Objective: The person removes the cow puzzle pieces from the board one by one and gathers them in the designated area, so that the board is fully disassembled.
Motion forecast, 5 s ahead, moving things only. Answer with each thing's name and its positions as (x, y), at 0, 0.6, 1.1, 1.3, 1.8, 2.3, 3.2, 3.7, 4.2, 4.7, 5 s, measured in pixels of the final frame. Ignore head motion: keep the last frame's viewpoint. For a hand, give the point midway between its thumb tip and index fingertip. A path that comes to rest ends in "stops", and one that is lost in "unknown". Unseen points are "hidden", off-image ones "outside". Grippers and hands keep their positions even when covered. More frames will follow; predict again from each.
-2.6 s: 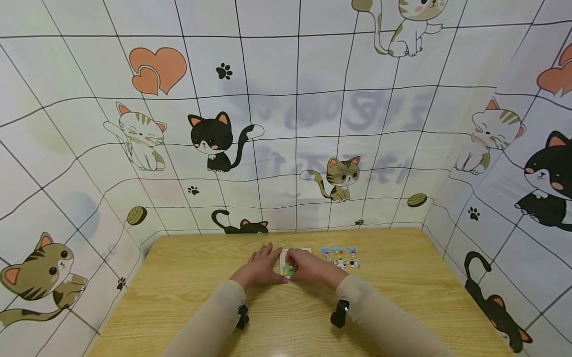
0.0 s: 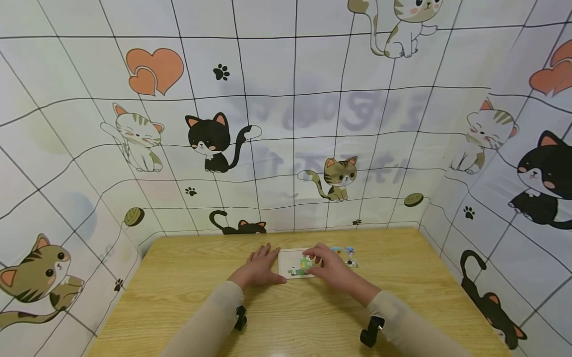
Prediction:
light green corner puzzle piece: (306, 263) (319, 265) (326, 266) (327, 267) (327, 273) (327, 275) (328, 276) (328, 277) (327, 277) hidden hidden
right hand: (307, 263) (321, 265) (329, 266) (330, 267) (329, 273) (330, 276) (331, 277) (331, 279) (330, 276) (316, 268) (304, 268)

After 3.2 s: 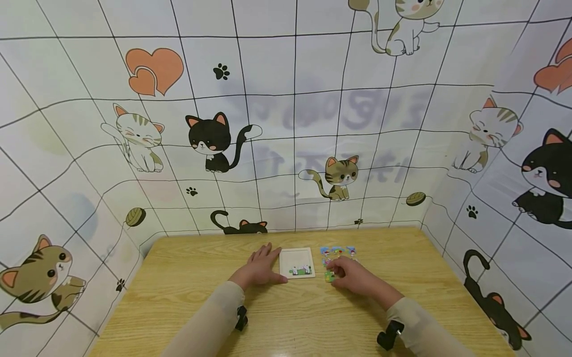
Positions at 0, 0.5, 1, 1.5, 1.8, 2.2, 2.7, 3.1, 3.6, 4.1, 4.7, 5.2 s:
right hand: (332, 277) (333, 279) (332, 275) (317, 268) (305, 268) (297, 270) (298, 273) (298, 274) (298, 273) (298, 274) (298, 273) (307, 273)

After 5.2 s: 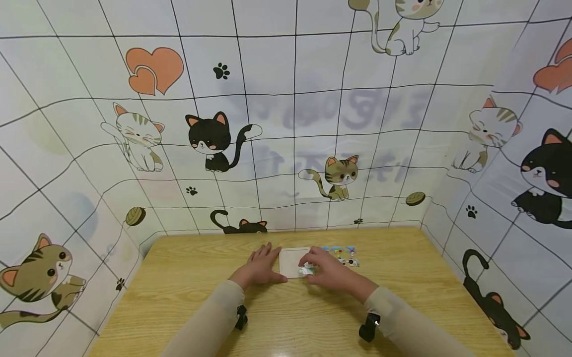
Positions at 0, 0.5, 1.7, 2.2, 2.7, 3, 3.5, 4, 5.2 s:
green and white edge puzzle piece: (306, 270) (319, 269) (342, 272) (343, 272) (344, 275) (344, 275) (343, 275) (343, 276) hidden
right hand: (306, 273) (319, 271) (343, 274) (344, 276) (344, 277) (343, 278) (343, 278) (343, 278) (311, 267)

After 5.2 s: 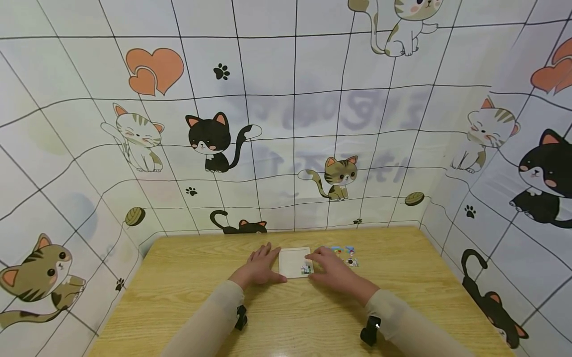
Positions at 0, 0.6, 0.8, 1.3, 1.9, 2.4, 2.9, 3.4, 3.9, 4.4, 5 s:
teal and white corner puzzle piece: (306, 270) (306, 270) (307, 270) (307, 268) (306, 268) (306, 269) (310, 267) (317, 267) (326, 268) (338, 267) (348, 268)
right hand: (311, 267) (305, 273) (306, 273) (306, 273) (307, 273) (306, 272) (309, 270) (317, 270) (326, 270) (337, 271) (350, 271)

